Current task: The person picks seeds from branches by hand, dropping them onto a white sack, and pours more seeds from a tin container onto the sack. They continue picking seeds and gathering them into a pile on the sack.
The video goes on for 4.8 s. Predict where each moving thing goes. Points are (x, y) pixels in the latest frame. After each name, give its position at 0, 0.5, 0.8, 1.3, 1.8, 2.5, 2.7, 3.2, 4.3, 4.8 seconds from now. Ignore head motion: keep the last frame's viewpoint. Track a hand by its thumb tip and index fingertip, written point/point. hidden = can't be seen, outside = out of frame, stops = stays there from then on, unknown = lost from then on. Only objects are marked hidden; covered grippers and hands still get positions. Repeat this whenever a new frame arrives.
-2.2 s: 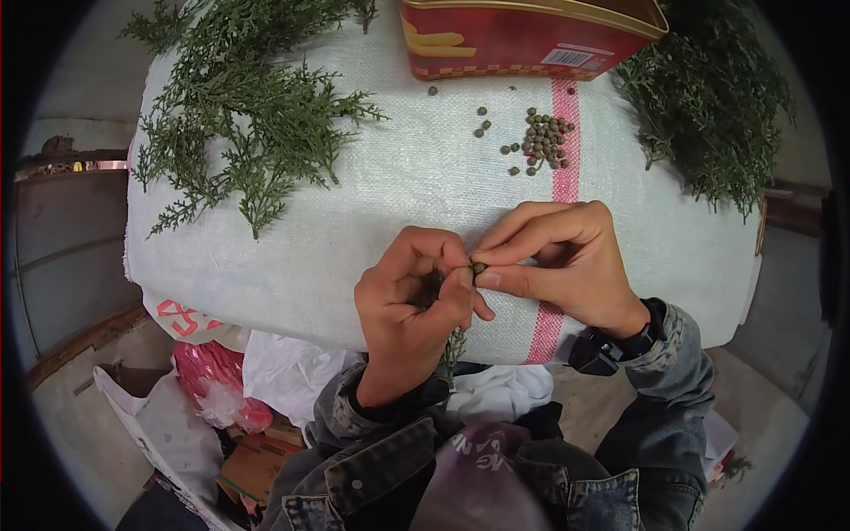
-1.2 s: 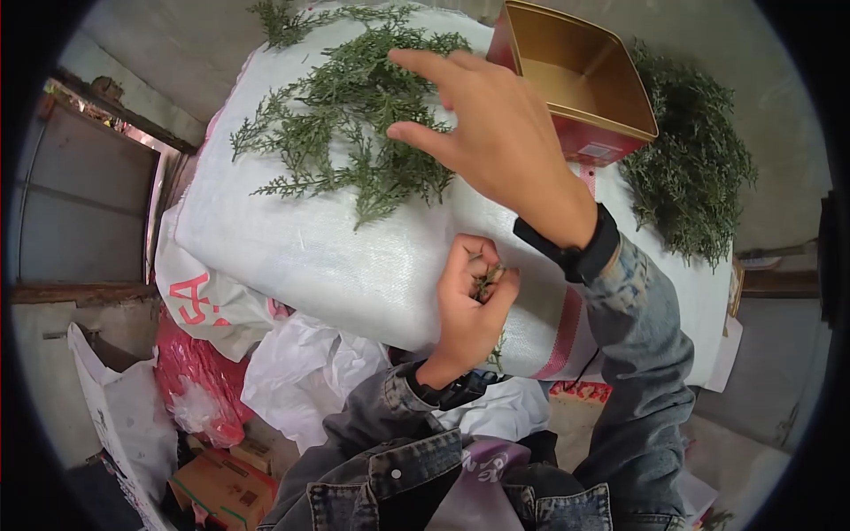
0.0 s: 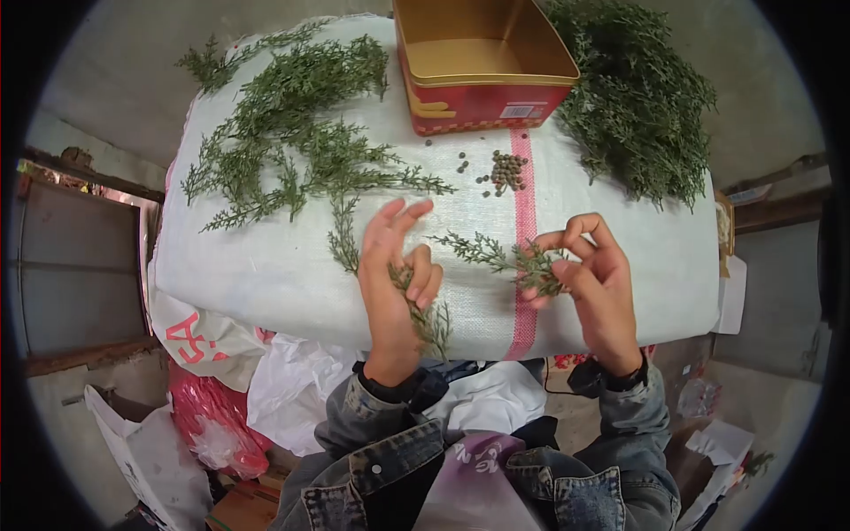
bunch of cypress sprigs with seeds: (422, 312) (465, 326) (466, 319) (476, 306) (480, 303) (474, 303) (476, 303) (474, 307) (474, 312) (474, 314)
small cypress sprig: (511, 260) (508, 296) (509, 294) (495, 282) (487, 293) hidden hidden hidden hidden hidden
left hand: (389, 231)/(411, 201) (475, 257)/(468, 230) (485, 268)/(475, 247) (479, 251)/(476, 229) (463, 248)/(464, 236) (468, 253)/(470, 246) (477, 260)/(475, 253) (483, 264)/(481, 259) (493, 272)/(491, 262) (490, 276)/(488, 270)
right hand: (562, 261)/(570, 247) (541, 298)/(542, 266) (536, 304)/(545, 264) (502, 315)/(506, 268) (516, 197)/(511, 181) (505, 229)/(502, 225) (500, 254)/(493, 242) (501, 263)/(497, 248) (512, 270)/(508, 254) (518, 273)/(509, 254)

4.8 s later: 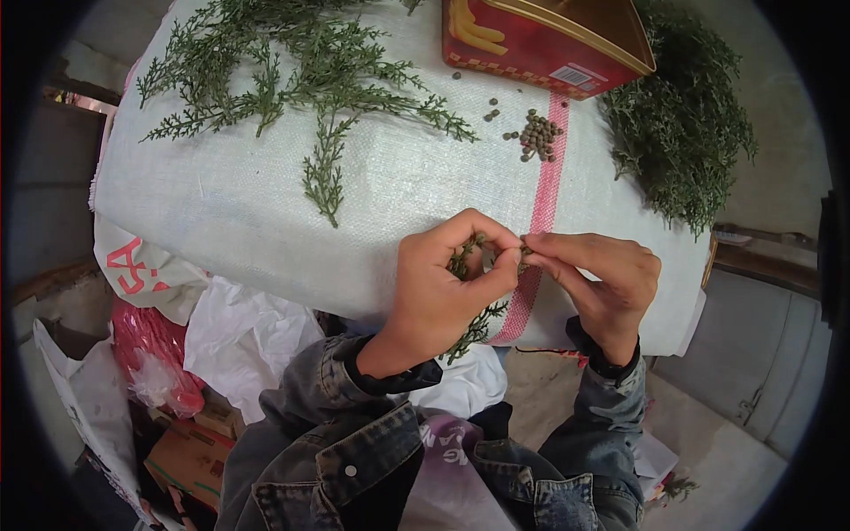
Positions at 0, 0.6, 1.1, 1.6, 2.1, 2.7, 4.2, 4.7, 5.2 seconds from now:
bunch of cypress sprigs with seeds: (475, 300) (476, 297) (467, 286) (467, 274) (472, 263) (492, 262) (470, 256) (467, 269) (308, 338)
left hand: (504, 258)/(505, 249) (509, 243)/(511, 238) (500, 242)/(501, 238) (503, 238)/(500, 236) (502, 231)/(500, 227) (501, 220)/(500, 211) (503, 237)/(500, 228) (508, 233)/(496, 227) (346, 274)/(303, 277)
right hand: (542, 264)/(543, 240) (540, 253)/(539, 231) (526, 250)/(526, 229) (518, 238)/(515, 218) (512, 237)/(512, 215) (525, 225)/(525, 204) (516, 242)/(516, 220) (517, 239)/(518, 212) (346, 208)/(324, 153)

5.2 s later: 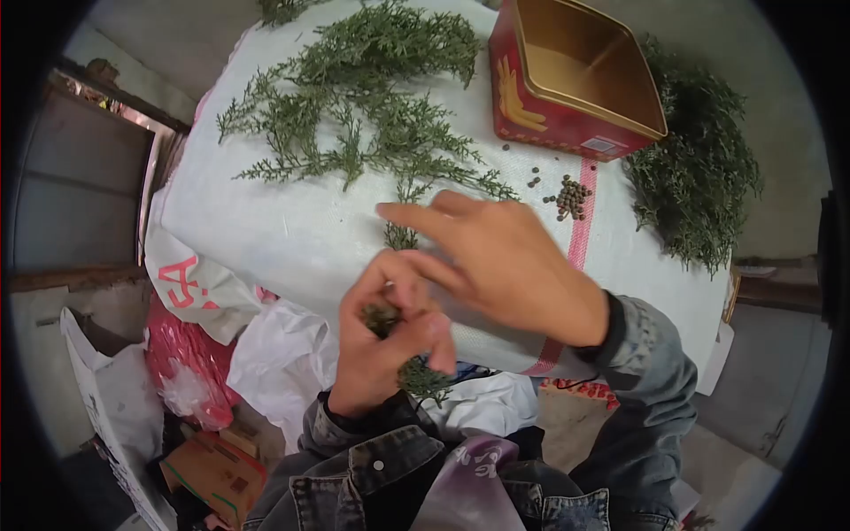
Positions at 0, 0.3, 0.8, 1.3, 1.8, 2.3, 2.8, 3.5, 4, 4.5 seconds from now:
bunch of cypress sprigs with seeds: (405, 352) (356, 339) (449, 341) (467, 346) (483, 344) (488, 327) (474, 330) (481, 344) (509, 350) (500, 350)
slender cypress sprig: (402, 219) (395, 223) (479, 328) (506, 341) (500, 344) (499, 327) (479, 333) hidden hidden hidden
left hand: (437, 308)/(403, 308) (354, 274)/(339, 274) (459, 294)/(466, 283) (505, 314)/(499, 293) (497, 293)/(495, 278) (488, 277)/(503, 274) (473, 271)/(478, 275) (474, 275)/(479, 284) (539, 312)/(529, 307) (538, 321)/(530, 314)
right hand: (430, 260)/(414, 217) (431, 296)/(417, 267) (513, 376)/(506, 358) (531, 366)/(525, 353) (512, 375)/(516, 363) (508, 365)/(511, 352) (561, 287)/(553, 258) (563, 210)/(557, 199) (568, 318)/(571, 299) (554, 326)/(558, 300)

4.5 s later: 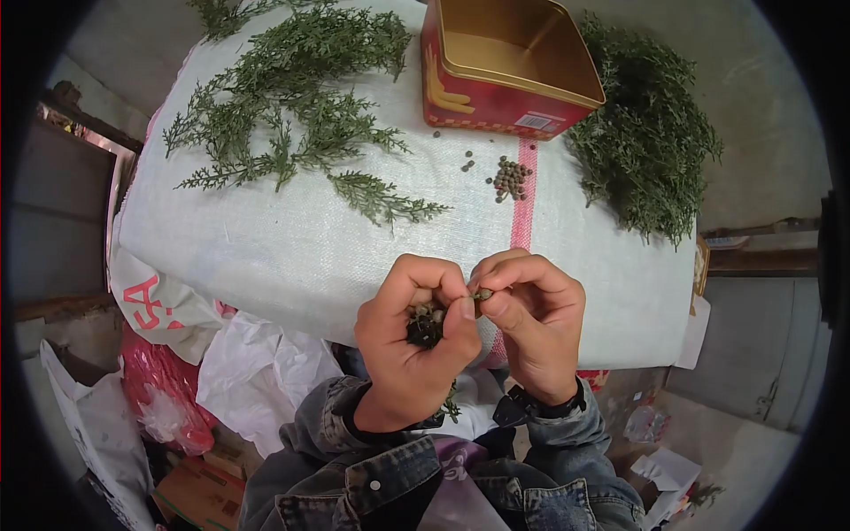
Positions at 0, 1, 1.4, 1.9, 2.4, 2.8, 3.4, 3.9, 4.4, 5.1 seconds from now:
bunch of cypress sprigs with seeds: (428, 335) (431, 328) (431, 325) (432, 323) (423, 330) (395, 347) (391, 336) (402, 340) (421, 340) (423, 338)
forked cypress sprig: (384, 199) (384, 199) (384, 199) (384, 199) (384, 199) (384, 199) (386, 269) (428, 319) (445, 333) hidden
left hand: (466, 300)/(456, 293) (470, 287)/(462, 288) (469, 289)/(463, 291) (467, 277)/(465, 280) (454, 275)/(455, 274) (404, 279)/(401, 294) (431, 307)/(419, 276) (443, 307)/(448, 282) (435, 297)/(442, 269) (461, 312)/(450, 306)
right hand: (485, 304)/(485, 276) (482, 299)/(482, 276) (482, 297)/(485, 274) (476, 289)/(478, 266) (472, 290)/(473, 268) (461, 271)/(449, 238) (472, 294)/(458, 274) (554, 195)/(554, 189) (537, 196)/(539, 187) (491, 317)/(482, 299)

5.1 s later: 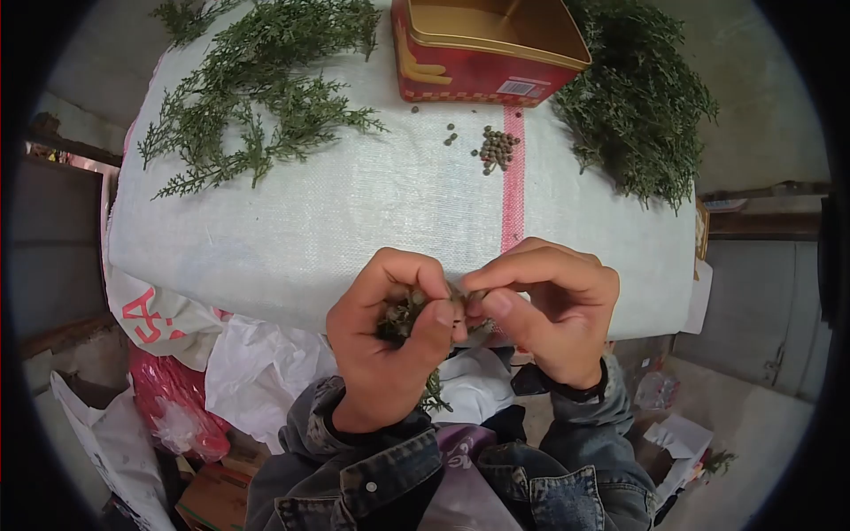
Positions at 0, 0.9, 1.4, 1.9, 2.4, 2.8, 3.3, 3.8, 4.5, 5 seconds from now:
bunch of cypress sprigs with seeds: (409, 329) (418, 333) (414, 326) (412, 324) (409, 317) (409, 310) (383, 313) (358, 318) (421, 324) (453, 328)
bushy cypress branch: (309, 115) (309, 115) (309, 115) (309, 115) (309, 115) (309, 115) (309, 115) (323, 120) (349, 121) (349, 121)
short cypress sprig: hidden hidden hidden hidden hidden hidden hidden (352, 156) (486, 280) (499, 295)
left hand: (448, 298)/(437, 292) (462, 305)/(448, 292) (464, 302)/(443, 296) (454, 300)/(444, 290) (454, 302)/(444, 287) (455, 301)/(445, 287) (390, 266)/(380, 272) (375, 243)/(361, 220) (477, 293)/(476, 264) (490, 276)/(491, 264)
right hand: (482, 301)/(471, 282) (484, 310)/(484, 275) (476, 303)/(481, 275) (469, 304)/(478, 277) (469, 303)/(477, 278) (471, 303)/(474, 282) (445, 218)/(439, 196) (408, 175)/(381, 151) (520, 280)/(507, 251) (517, 283)/(515, 271)

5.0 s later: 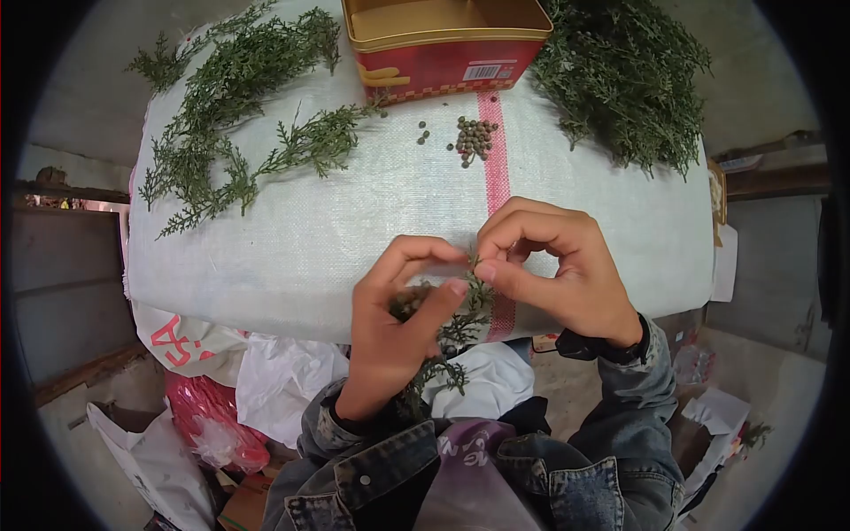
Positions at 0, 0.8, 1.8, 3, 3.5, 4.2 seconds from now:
bunch of cypress sprigs with seeds: (428, 332) (430, 331) (406, 324) (413, 323) (413, 319) (398, 315)
short cypress sprig: (471, 295) (462, 327) (423, 310) hidden hidden hidden
left hand: (459, 276)/(464, 262) (463, 307)/(478, 284) (399, 264)/(399, 260) (450, 291)/(439, 280) (449, 292)/(438, 278) (442, 290)/(432, 275)
right hand: (488, 281)/(485, 268) (478, 306)/(468, 295) (454, 151)/(450, 132) (470, 288)/(466, 261) (468, 294)/(466, 266) (458, 295)/(458, 267)

